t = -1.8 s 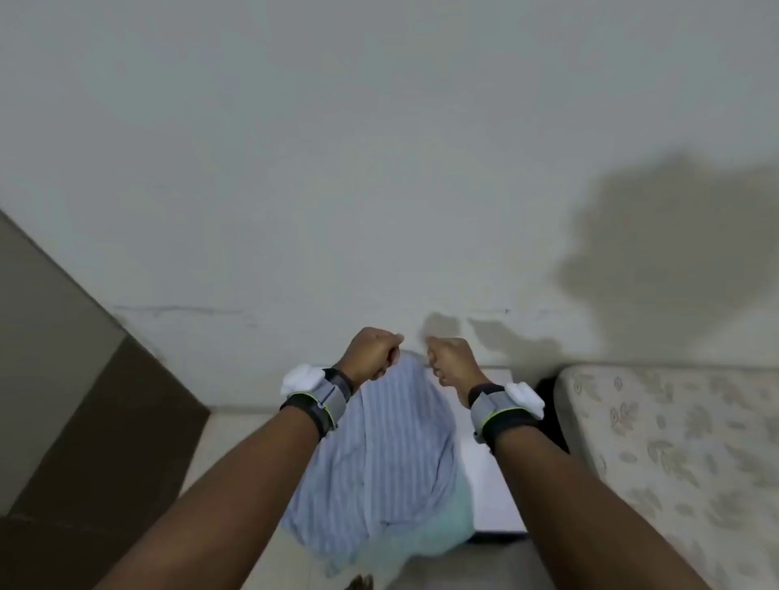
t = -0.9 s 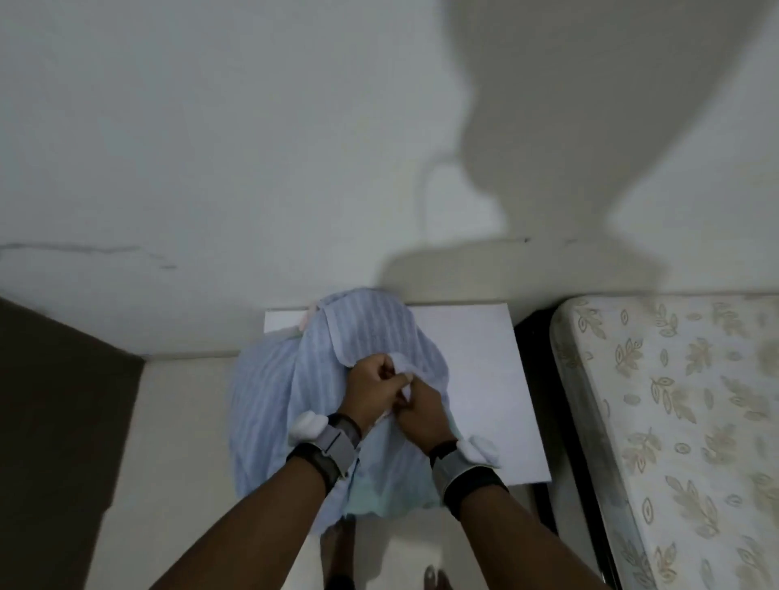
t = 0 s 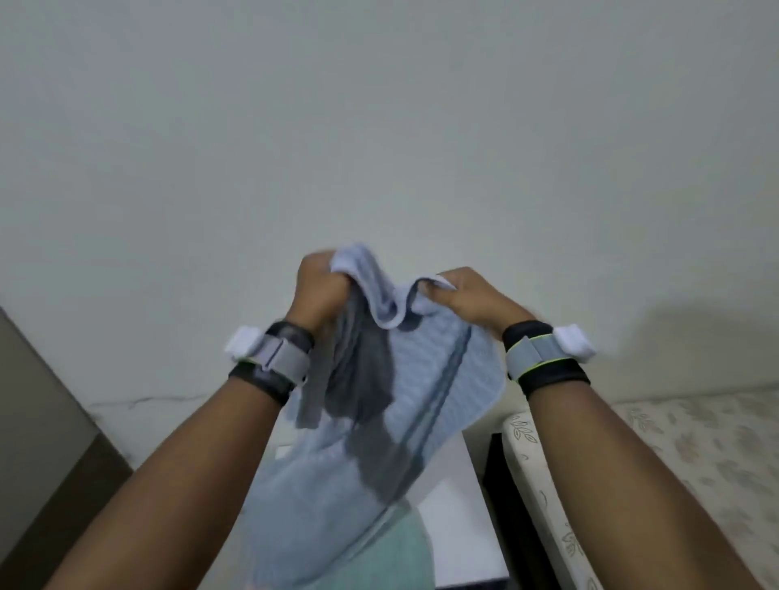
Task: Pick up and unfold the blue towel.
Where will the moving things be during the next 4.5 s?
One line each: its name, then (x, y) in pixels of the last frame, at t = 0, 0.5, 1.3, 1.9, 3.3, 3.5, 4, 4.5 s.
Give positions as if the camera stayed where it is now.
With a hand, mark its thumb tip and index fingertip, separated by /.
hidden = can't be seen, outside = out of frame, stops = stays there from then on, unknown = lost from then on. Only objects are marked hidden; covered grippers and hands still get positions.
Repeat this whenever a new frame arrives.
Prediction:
blue striped towel: (371, 420) outside outside outside outside outside outside outside
left hand: (348, 272)/(345, 282) (381, 409)/(348, 414) (322, 401)/(312, 415) (288, 377)/(239, 419) (277, 411)/(295, 407) (269, 407)/(285, 417) (118, 305)/(136, 321) (75, 258)/(93, 268)
right hand: (418, 286)/(447, 307) (364, 317)/(362, 334) (322, 443)/(335, 404) (451, 340)/(438, 326) (289, 396)/(312, 422) (270, 403)/(303, 428) (384, 468)/(397, 443) (456, 293)/(461, 251)

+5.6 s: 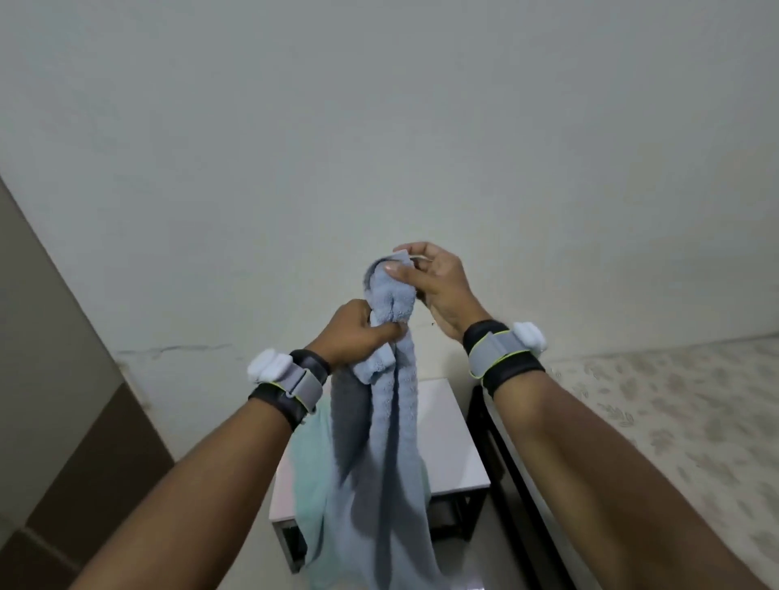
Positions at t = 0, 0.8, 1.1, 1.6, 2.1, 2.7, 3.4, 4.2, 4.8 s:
blue striped towel: (380, 438) (395, 415) (404, 458) (405, 430) (412, 397) (402, 445) (381, 409) (389, 405) (369, 411)
left hand: (402, 327)/(368, 334) (361, 286)/(379, 323) (382, 379)/(402, 411) (346, 343)/(344, 340) (358, 354)/(381, 380) (312, 316)/(308, 329) (294, 322)/(289, 324) (291, 280)/(296, 286) (287, 317)/(282, 290)
right hand: (389, 274)/(395, 259) (403, 389)/(396, 370) (401, 364)/(393, 371) (420, 329)/(415, 327) (424, 329)/(420, 326) (498, 353)/(500, 359) (486, 331)/(505, 343) (485, 277)/(488, 271) (472, 347)/(479, 328)

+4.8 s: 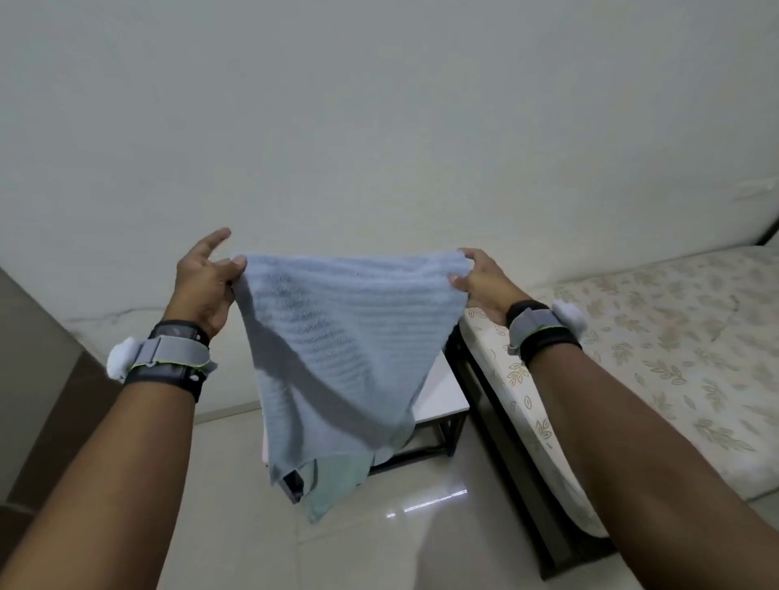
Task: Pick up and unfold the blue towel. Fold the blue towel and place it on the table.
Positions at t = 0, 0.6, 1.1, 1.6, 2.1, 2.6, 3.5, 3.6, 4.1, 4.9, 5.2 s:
blue striped towel: (344, 353) (336, 367) (333, 357) (333, 357) (362, 357) (376, 312) (383, 295) (381, 291) (380, 277) (381, 307) (380, 307)
left hand: (242, 262)/(232, 232) (217, 286)/(197, 264) (219, 273)/(210, 255) (206, 268)/(203, 258) (231, 269)/(235, 271) (282, 216)/(286, 223) (318, 283)/(323, 287) (318, 275)/(323, 282) (316, 236)/(318, 255) (316, 257)/(316, 271) (317, 256)/(318, 266)
right hand: (447, 278)/(453, 258) (422, 265)/(428, 246) (435, 273)/(415, 255) (432, 251)/(444, 251) (460, 228)/(474, 257) (447, 205)/(459, 227) (422, 261)/(421, 267) (420, 250)/(418, 258) (437, 222)/(437, 239) (420, 246)/(428, 262) (408, 244)/(416, 257)

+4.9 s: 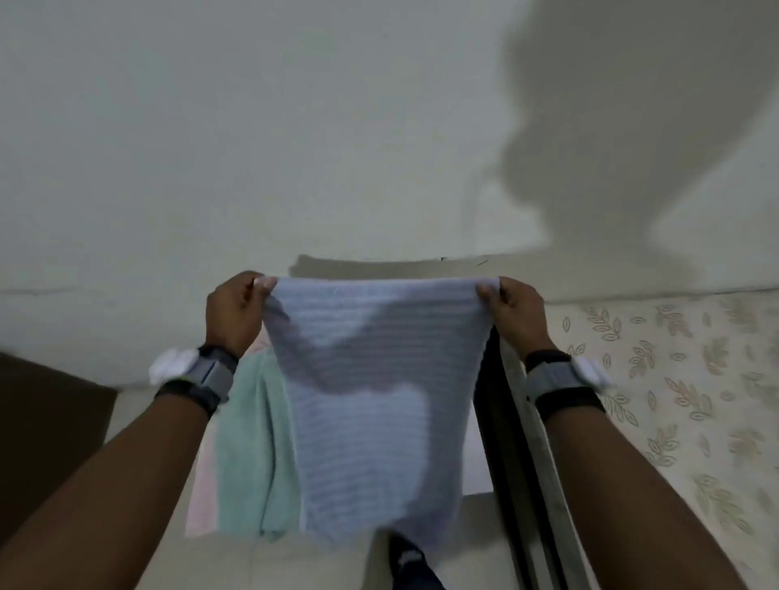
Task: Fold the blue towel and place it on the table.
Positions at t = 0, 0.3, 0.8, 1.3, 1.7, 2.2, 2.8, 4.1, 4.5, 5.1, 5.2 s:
blue striped towel: (380, 401) (397, 278) (386, 281) (376, 402) (382, 408) (383, 382) (388, 366) (409, 362) (410, 347) (397, 306) (395, 314)
left hand: (267, 275)/(269, 294) (284, 245)/(286, 259) (275, 251)/(283, 268) (305, 499)/(304, 489) (304, 511)/(312, 505) (335, 400)/(316, 410) (328, 384)/(328, 392) (345, 388)/(338, 397) (343, 374)/(337, 381) (334, 345)/(326, 356) (318, 353)/(308, 355)
right hand: (480, 279)/(488, 306) (453, 240)/(464, 263) (451, 257)/(452, 261) (466, 449)/(454, 443) (476, 471)/(463, 455) (424, 381)/(440, 381) (457, 375)/(453, 385) (455, 384)/(473, 401) (461, 376)/(464, 378) (453, 335)/(458, 343) (453, 345)/(467, 357)

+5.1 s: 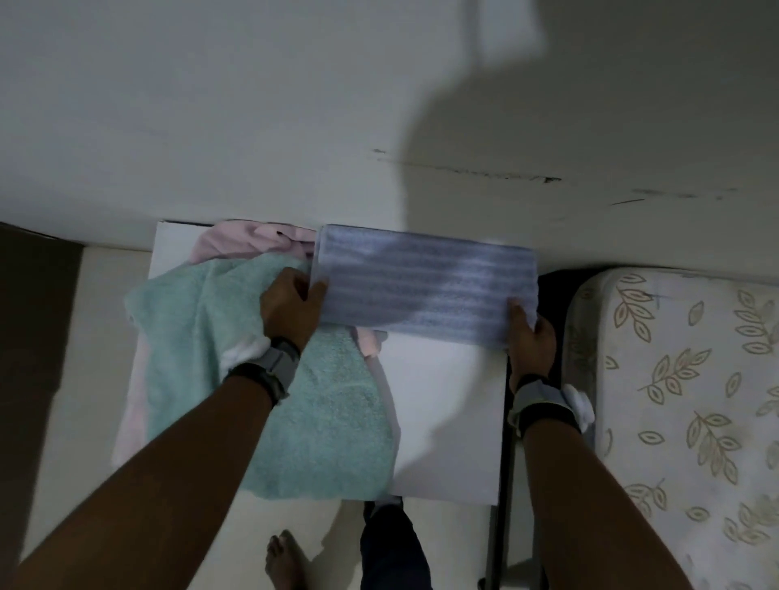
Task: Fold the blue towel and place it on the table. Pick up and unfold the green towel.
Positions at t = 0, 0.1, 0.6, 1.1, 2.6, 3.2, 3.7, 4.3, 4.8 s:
green towel: (292, 389) (292, 389) (263, 400) (270, 394) hidden hidden hidden hidden hidden
left hand: (319, 280)/(305, 293) (290, 292)/(274, 290) (236, 362)/(232, 353) (246, 355)/(241, 350) unknown
right hand: (513, 301)/(515, 307) (509, 319)/(523, 334) (412, 371)/(441, 362) (444, 345)/(470, 339) unknown

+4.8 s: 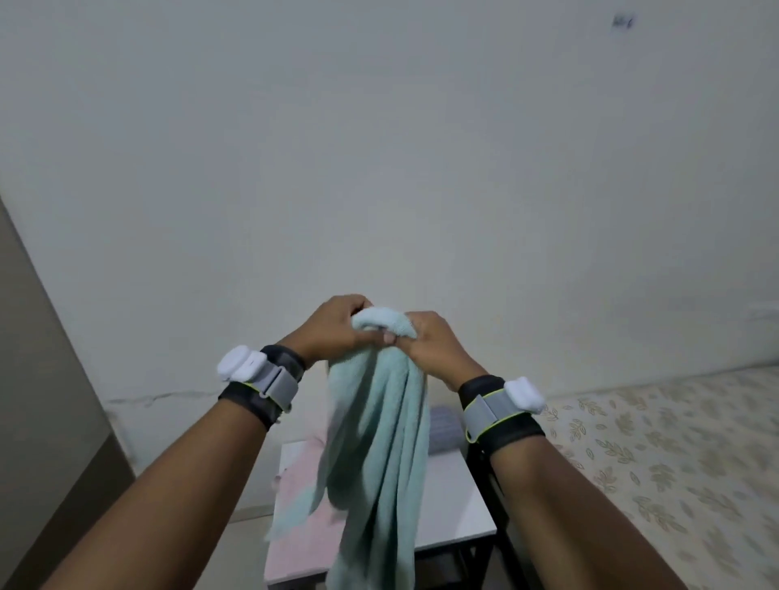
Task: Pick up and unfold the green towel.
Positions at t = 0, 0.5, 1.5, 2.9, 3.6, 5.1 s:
green towel: (375, 444) (392, 446) (414, 480) (389, 476) (397, 475) (372, 428)
left hand: (387, 341)/(380, 327) (366, 302)/(360, 332) (395, 345)/(373, 355) (374, 355)/(372, 367) (374, 358)/(373, 365) (278, 282)/(284, 287)
right hand: (385, 337)/(391, 341) (389, 316)/(403, 327) (404, 396)/(409, 379) (404, 360)/(383, 336) (387, 360)/(397, 363) (467, 315)/(468, 313)

